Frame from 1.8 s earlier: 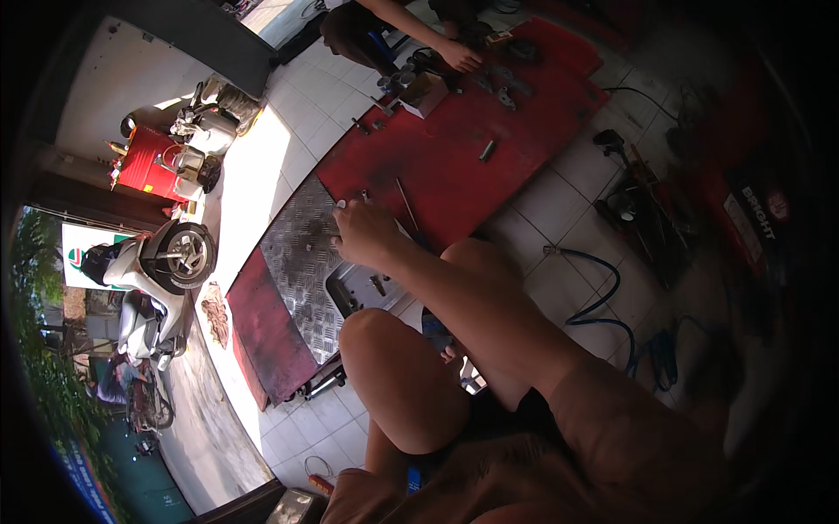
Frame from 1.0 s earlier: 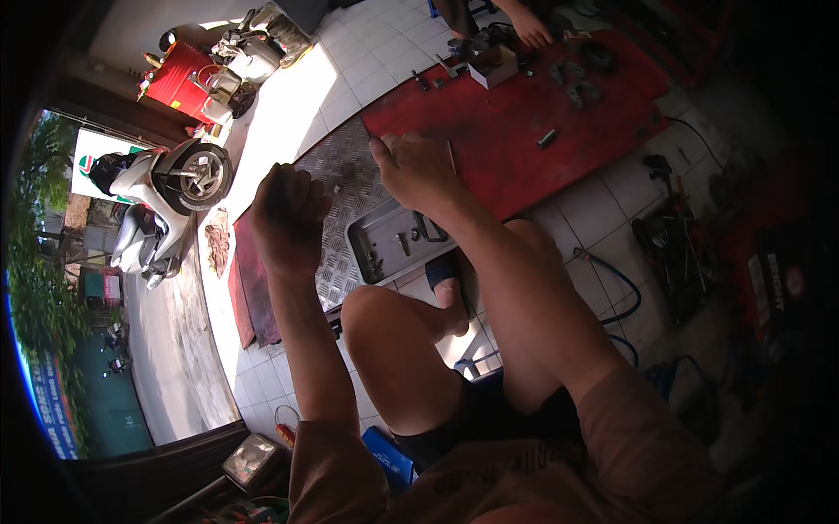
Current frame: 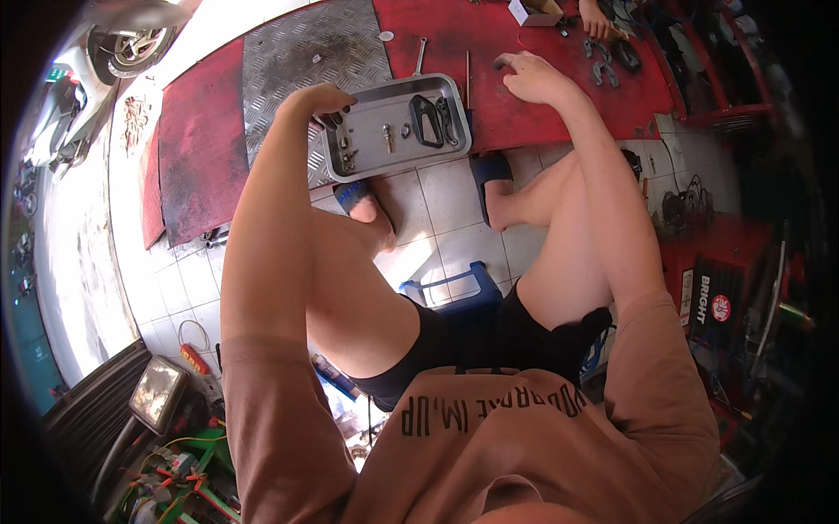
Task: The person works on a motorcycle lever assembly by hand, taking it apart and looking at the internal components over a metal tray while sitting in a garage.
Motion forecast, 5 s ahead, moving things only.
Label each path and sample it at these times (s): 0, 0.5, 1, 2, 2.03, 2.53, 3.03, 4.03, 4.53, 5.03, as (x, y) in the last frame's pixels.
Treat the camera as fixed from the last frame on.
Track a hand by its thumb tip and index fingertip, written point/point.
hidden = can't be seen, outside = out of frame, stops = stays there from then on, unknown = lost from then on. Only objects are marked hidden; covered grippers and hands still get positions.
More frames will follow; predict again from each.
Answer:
curved black lever arm: (446, 119) (446, 119) (446, 119) (448, 111) (457, 111) (489, 53) (469, 93) (481, 75) (492, 73) (511, 64)
left hand: (355, 101)/(346, 112) (356, 94)/(349, 107) (405, 114)/(396, 110) (441, 108)/(432, 117) (443, 105)/(436, 113) (463, 63)/(464, 64) (439, 80)/(435, 84) (434, 132)/(432, 130) (402, 133)/(402, 125) (395, 134)/(384, 125)
right hand: (509, 79)/(497, 65) (488, 79)/(480, 62) (467, 70)/(462, 49) (476, 52)/(474, 31) (479, 51)/(477, 32) (498, 48)/(494, 23) (481, 82)/(484, 75) (482, 66)/(485, 60) (486, 51)/(490, 55) (510, 54)/(507, 48)

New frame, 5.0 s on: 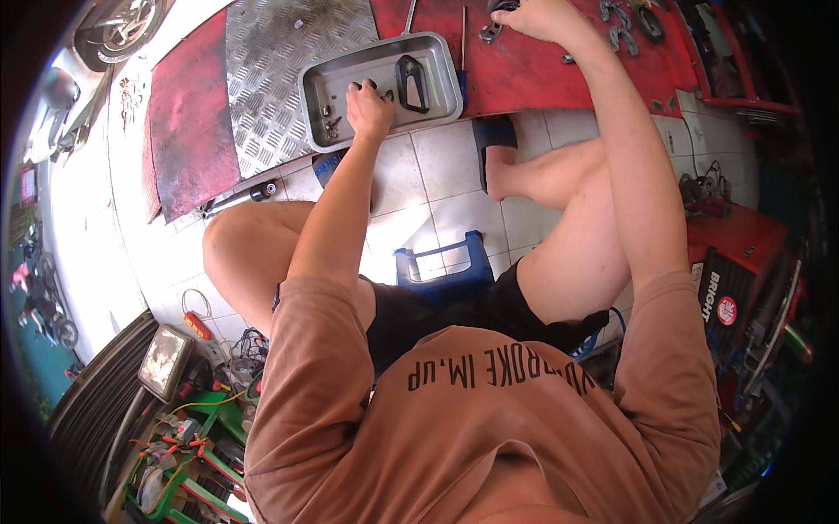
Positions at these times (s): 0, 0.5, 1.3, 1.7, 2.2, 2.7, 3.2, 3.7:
curved black lever arm: (494, 21) (466, 40) (436, 87) (444, 89) (441, 92) stops
left hand: (384, 98)/(372, 88) (378, 100)/(366, 90) (342, 115)/(335, 104) (344, 122)/(340, 116) (372, 101)/(369, 92) (362, 94)/(354, 91) (346, 103)/(340, 99) (391, 79)/(386, 70)
right hand: (502, 10)/(499, 4) (487, 32)/(473, 25) (450, 70)/(441, 68) (448, 87)/(440, 81) (452, 84)/(449, 77) (441, 86)/(438, 72) (443, 78)/(431, 71) (433, 82)/(430, 68)

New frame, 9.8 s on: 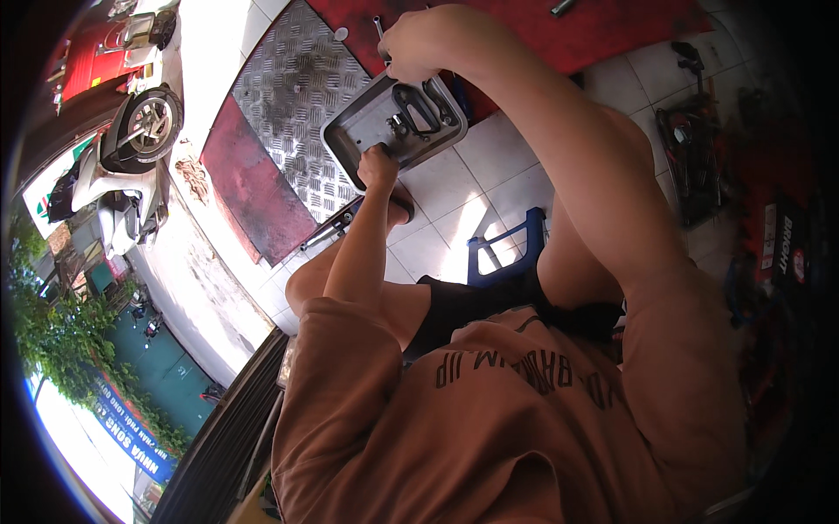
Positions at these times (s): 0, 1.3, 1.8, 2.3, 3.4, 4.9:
silver threaded bolt: (395, 128) (395, 128) (393, 128) (351, 91) (325, 129) (308, 123)
metal hex sleeve fitting: hidden hidden hidden (350, 91) (335, 127) (317, 117)
left hand: (389, 154)/(384, 151) (360, 122)/(364, 117) (397, 131)/(385, 138) (356, 93)/(346, 85) (353, 143)/(320, 125) (302, 140)/(303, 123)
right hand: (415, 68)/(416, 59) (407, 56)/(407, 40) (406, 70)/(412, 59) (352, 64)/(384, 57) (326, 82)/(373, 86) (327, 64)/(361, 96)

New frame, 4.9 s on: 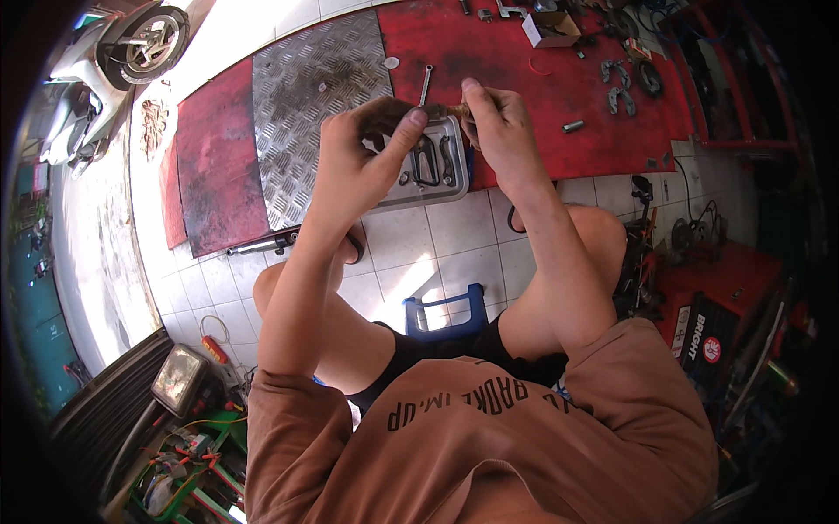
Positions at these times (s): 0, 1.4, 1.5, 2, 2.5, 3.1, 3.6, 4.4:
silver threaded bolt: (454, 111) (446, 115) (446, 115) (447, 116) (444, 120) (457, 102) (491, 79) (546, 85)
metal hex sleeve fitting: (433, 113) (428, 119) (429, 116) (430, 117) (427, 121) (442, 102) (473, 84) hidden
left hand: (422, 121)/(422, 109) (426, 134)/(414, 104) (425, 133)/(413, 104) (423, 126)/(417, 103) (423, 121)/(415, 102) (414, 107)/(418, 104) (380, 196)/(375, 189) (401, 181)/(402, 169)
right hand: (466, 81)/(470, 121) (453, 85)/(461, 129) (454, 85)/(462, 129) (452, 86)/(462, 130) (449, 88)/(460, 132) (462, 78)/(458, 111) (492, 59)/(499, 78) (542, 53)/(542, 59)

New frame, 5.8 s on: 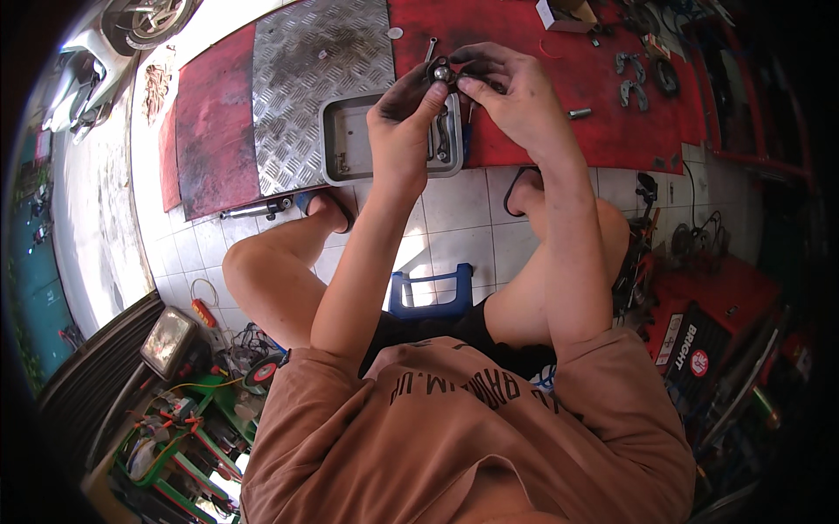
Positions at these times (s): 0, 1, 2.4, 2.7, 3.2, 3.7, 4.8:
curved black lever arm: (443, 139) (443, 139) (443, 139) (448, 133) (387, 56) (317, 54) (381, 54)
silver threaded bolt: (442, 73) (433, 74) hidden hidden (459, 43) hidden hidden
small dark metal mount: (444, 69) (439, 74) (551, 69) (583, 79) (466, 37) (326, 53) (415, 50)
left hand: (440, 85)/(437, 67) (432, 83)/(425, 67) (448, 148)/(435, 143) (445, 147)/(431, 141) (369, 63)/(395, 59) (349, 76)/(374, 71) (382, 84)/(365, 124)
right hand: (460, 80)/(457, 59) (449, 82)/(438, 62) (544, 34)/(529, 23) (560, 35)/(548, 20) (474, 51)/(468, 35) (406, 77)/(396, 53) (445, 55)/(444, 42)

